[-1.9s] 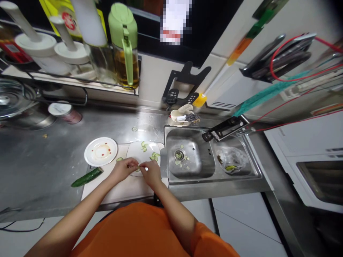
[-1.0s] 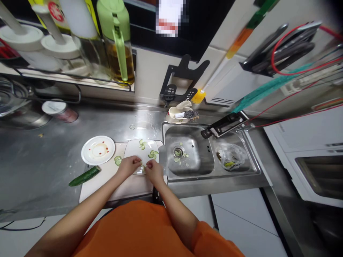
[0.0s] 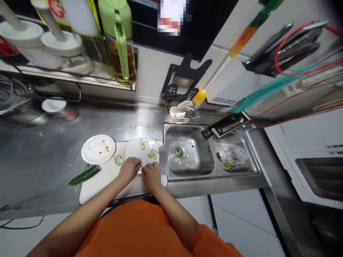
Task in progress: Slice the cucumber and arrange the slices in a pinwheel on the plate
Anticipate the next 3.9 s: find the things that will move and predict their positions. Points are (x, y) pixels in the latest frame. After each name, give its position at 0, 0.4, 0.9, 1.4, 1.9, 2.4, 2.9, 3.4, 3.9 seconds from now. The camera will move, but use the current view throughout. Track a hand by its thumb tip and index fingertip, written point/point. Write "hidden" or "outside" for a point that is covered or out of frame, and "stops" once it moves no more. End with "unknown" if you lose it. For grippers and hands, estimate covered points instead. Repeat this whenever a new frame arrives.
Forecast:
thin cucumber slice: hidden hidden hidden hidden (119, 160) (137, 165) (138, 164) (140, 165) (141, 166)
left hand: (140, 163)/(140, 165) (140, 164)/(140, 166) (128, 160)/(129, 158) (119, 162)/(119, 159) (121, 162)/(118, 164) (139, 165)/(136, 163) (137, 160)/(138, 165) (138, 165)/(137, 165) (139, 169)/(139, 169)
right hand: (143, 170)/(142, 172) (143, 171)/(142, 173) (144, 170)/(143, 171) (144, 171)/(143, 174) (143, 171)/(141, 171) (140, 161)/(138, 162) (141, 163)/(140, 164) (144, 162)/(143, 162) (145, 162)/(144, 164)

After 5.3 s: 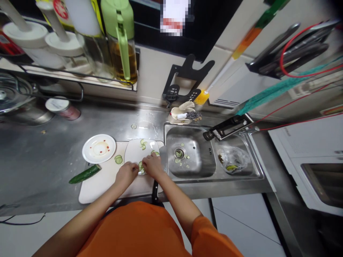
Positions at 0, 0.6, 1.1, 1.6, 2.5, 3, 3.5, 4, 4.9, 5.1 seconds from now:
thin cucumber slice: hidden hidden (118, 159) (123, 161) (132, 163) (130, 157) stops
left hand: (137, 169)/(138, 169) (116, 161)/(116, 159) (118, 161)/(117, 160) (122, 162)/(118, 162) (131, 162)/(132, 160) (128, 157)/(127, 158) (126, 155)/(126, 156) (126, 155)/(126, 154) (117, 159)/(116, 159) (118, 159)/(116, 161)
right hand: (143, 163)/(144, 164) (149, 167)/(148, 169) (144, 171)/(144, 173) unknown

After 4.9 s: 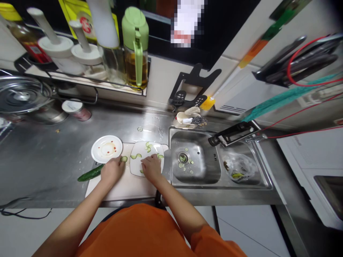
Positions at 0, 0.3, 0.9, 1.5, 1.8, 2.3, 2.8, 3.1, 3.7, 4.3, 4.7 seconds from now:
thin cucumber slice: (124, 158) (124, 158) (131, 162) (137, 161) (137, 162) (136, 158) (137, 155) stops
left hand: (123, 160)/(121, 160) (124, 160)/(122, 162) (129, 162)/(128, 162) (136, 160)/(136, 160) (135, 155)/(134, 162) (135, 158)/(134, 156) (133, 153)/(134, 152) (134, 153)/(135, 153) (135, 152)/(136, 153) (134, 152)/(135, 153) (131, 151)/(133, 151)
right hand: (143, 163)/(141, 162) (142, 168)/(140, 167) (138, 162)/(136, 159) (140, 160)/(139, 161) (140, 160)/(138, 161) (140, 160)/(139, 160) (141, 156)/(139, 157) stops

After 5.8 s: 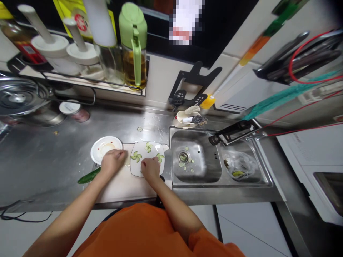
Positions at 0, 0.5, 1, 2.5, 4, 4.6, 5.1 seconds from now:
left hand: (124, 153)/(125, 152) (137, 157)/(137, 158) (136, 158)/(136, 158) (125, 170)/(126, 168) (125, 148)/(125, 149) (147, 147)/(148, 148) (148, 147)/(148, 148)
right hand: (144, 163)/(142, 165) (142, 160)/(141, 161) (139, 160)/(137, 157) (141, 162)/(139, 160) (146, 160)/(144, 159) (152, 152)/(150, 149) (151, 151)/(148, 148)

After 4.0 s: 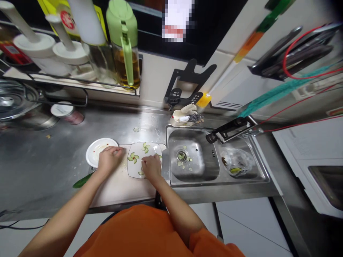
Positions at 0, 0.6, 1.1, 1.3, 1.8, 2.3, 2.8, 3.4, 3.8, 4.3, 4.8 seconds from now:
left hand: (121, 150)/(122, 150) (145, 147)/(145, 149) (145, 148)/(145, 149) (145, 148)/(145, 148) (144, 148)/(144, 148) (119, 148)/(119, 148) (107, 146)/(106, 146) (108, 145)/(107, 146) (108, 145)/(107, 146) (150, 156)/(150, 157) (157, 160)/(155, 160)
right hand: (143, 161)/(142, 160) (149, 152)/(147, 150) (148, 152)/(146, 149) (148, 151)/(146, 148) (148, 152)/(146, 148) (147, 156)/(145, 153) (142, 163)/(139, 160) (144, 164)/(142, 161) (149, 164)/(146, 161) (161, 166)/(159, 163) (160, 165)/(158, 160)

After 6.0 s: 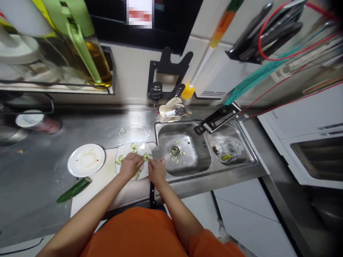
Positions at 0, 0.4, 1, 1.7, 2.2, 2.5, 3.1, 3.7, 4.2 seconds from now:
left hand: (142, 159)/(142, 158) (102, 159)/(101, 158) (97, 161)/(97, 162) (127, 169)/(127, 170) (134, 174)/(134, 174) (133, 174)/(134, 174) (133, 174)/(134, 173) (118, 174)/(120, 172) (121, 174)/(120, 171)
right hand: (150, 163)/(147, 159) (143, 167)/(141, 165) (141, 169)/(139, 168) (142, 172)/(140, 170) (138, 176)/(136, 173) (137, 176)/(135, 174) (138, 176)/(135, 174) (147, 172)/(145, 169) (153, 169)/(152, 165)

